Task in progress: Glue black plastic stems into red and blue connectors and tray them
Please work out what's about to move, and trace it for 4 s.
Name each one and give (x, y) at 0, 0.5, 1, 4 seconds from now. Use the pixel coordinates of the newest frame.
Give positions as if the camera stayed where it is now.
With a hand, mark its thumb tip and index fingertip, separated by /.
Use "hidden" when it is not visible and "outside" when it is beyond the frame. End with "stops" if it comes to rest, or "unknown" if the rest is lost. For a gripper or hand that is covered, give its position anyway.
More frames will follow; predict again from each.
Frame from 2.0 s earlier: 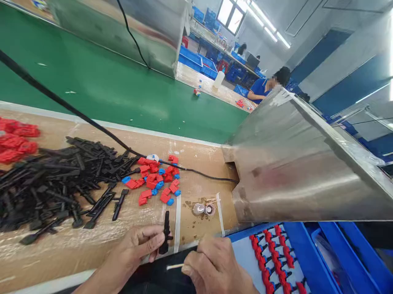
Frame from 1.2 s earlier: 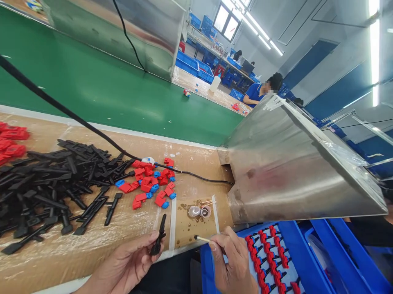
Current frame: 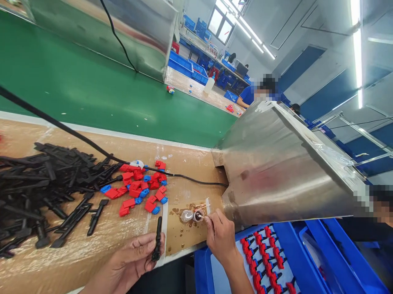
black plastic stem: (158, 238) (165, 233) (171, 229) outside
left hand: (160, 242)/(160, 235) (167, 237)/(166, 232) (174, 232)/(172, 231) outside/(13, 279)
right hand: (209, 216)/(206, 225) (213, 210)/(212, 226) (218, 215)/(216, 231) (152, 204)/(153, 193)

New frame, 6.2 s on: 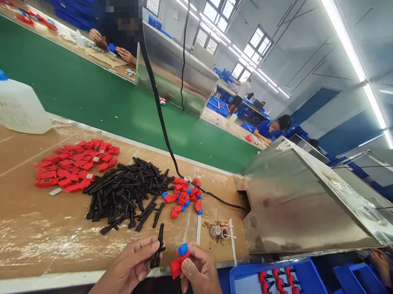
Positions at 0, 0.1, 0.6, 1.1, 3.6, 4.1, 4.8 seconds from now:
black plastic stem: hidden (161, 247) (161, 250) (162, 251) (146, 273) (151, 274) (169, 256)
red and blue connector: (180, 261) (178, 262) (172, 267) (167, 270) outside outside (180, 267)
right hand: (185, 263)/(170, 265) (183, 264)/(166, 267) (175, 270)/(167, 248) (164, 282)/(169, 249) outside/(155, 272) outside/(156, 292) (194, 246)/(160, 285)

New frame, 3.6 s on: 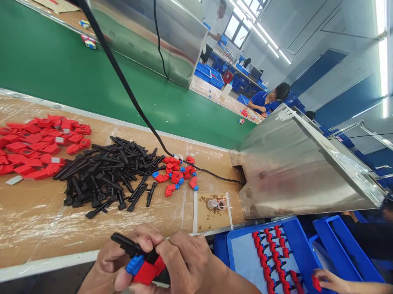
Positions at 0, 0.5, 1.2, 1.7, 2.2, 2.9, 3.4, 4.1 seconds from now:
black plastic stem: (139, 251) (145, 251) (163, 233) (161, 225) (167, 220) (164, 224) (159, 227) (156, 229)
red and blue connector: (146, 269) (148, 271) (177, 241) (170, 237) (173, 233) (172, 237) (166, 240) (163, 241)
left hand: (118, 280)/(138, 253) (127, 273)/(142, 253) (156, 230)/(174, 217) (163, 221)/(167, 220) (163, 225)/(172, 211) (171, 237)/(178, 230) (164, 242)/(173, 233) (161, 231)/(166, 239)
right hand: (129, 280)/(148, 250) (144, 275)/(150, 268) (189, 222)/(158, 258) (183, 225)/(156, 243) (186, 222)/(156, 244) (181, 229)/(165, 237) (175, 232)/(157, 242) (176, 229)/(151, 242)

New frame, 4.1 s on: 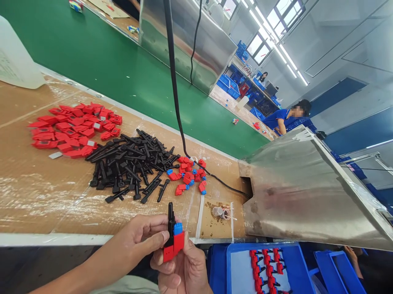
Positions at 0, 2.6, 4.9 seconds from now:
black plastic stem: (171, 228) (145, 232) (157, 254)
red and blue connector: (176, 242) (155, 237) (157, 276)
left hand: (177, 231)/(179, 241) (144, 211)/(151, 229) (149, 272)/(153, 257)
right hand: (190, 233)/(163, 240) (161, 231)/(133, 256) (155, 285)/(145, 287)

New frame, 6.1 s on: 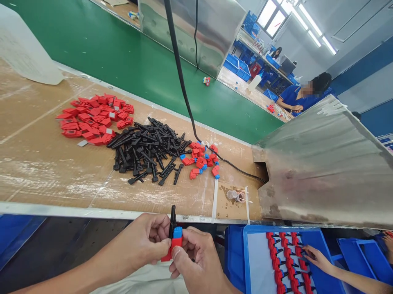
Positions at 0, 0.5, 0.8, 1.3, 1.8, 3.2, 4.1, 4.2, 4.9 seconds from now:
black plastic stem: (172, 229) (167, 235) (155, 250) (148, 249) (148, 251) (150, 246) stops
red and blue connector: (175, 244) (179, 247) (178, 250) (174, 236) (175, 234) (175, 233) (172, 231) stops
left hand: (171, 247)/(168, 246) (168, 237)/(176, 228) (167, 255)/(174, 232) (155, 251)/(164, 229) (155, 249)/(167, 228) (158, 241)/(169, 228) (155, 239)/(168, 226) stops
right hand: (166, 252)/(167, 261) (178, 245)/(170, 261) (178, 246)/(158, 256) (165, 252)/(161, 230) (164, 249)/(162, 227) (170, 251)/(161, 220) (163, 246)/(162, 218) (161, 243)/(161, 220) (165, 244)/(158, 230)

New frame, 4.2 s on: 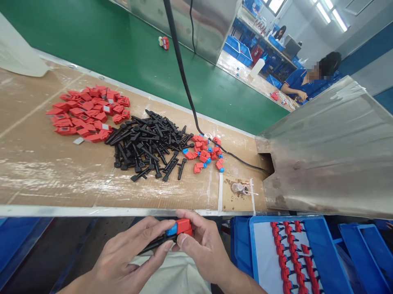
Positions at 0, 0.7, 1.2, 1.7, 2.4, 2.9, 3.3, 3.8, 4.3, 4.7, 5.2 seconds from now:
black plastic stem: (160, 241) (160, 242) (161, 241) (163, 239) (162, 239) (162, 238) (162, 237) (162, 235) (170, 229) (169, 226) (173, 227)
left hand: (165, 237)/(177, 225) (162, 237)/(175, 226) (167, 235)/(179, 223) (165, 235)/(178, 223) (165, 235)/(178, 222) (164, 234)/(178, 223) (164, 233)/(179, 222) (173, 231)/(175, 220) (171, 228)/(170, 213) (179, 231)/(173, 214) (175, 219)/(176, 217)
right hand: (171, 241)/(168, 216) (175, 241)/(166, 228) (173, 240)/(169, 222) (175, 247)/(172, 223) (172, 245)/(170, 223) (170, 244)/(170, 224) (170, 243)/(170, 223) (177, 261)/(176, 218) (177, 254)/(185, 216) (180, 246)/(184, 215) (181, 247)/(186, 215)

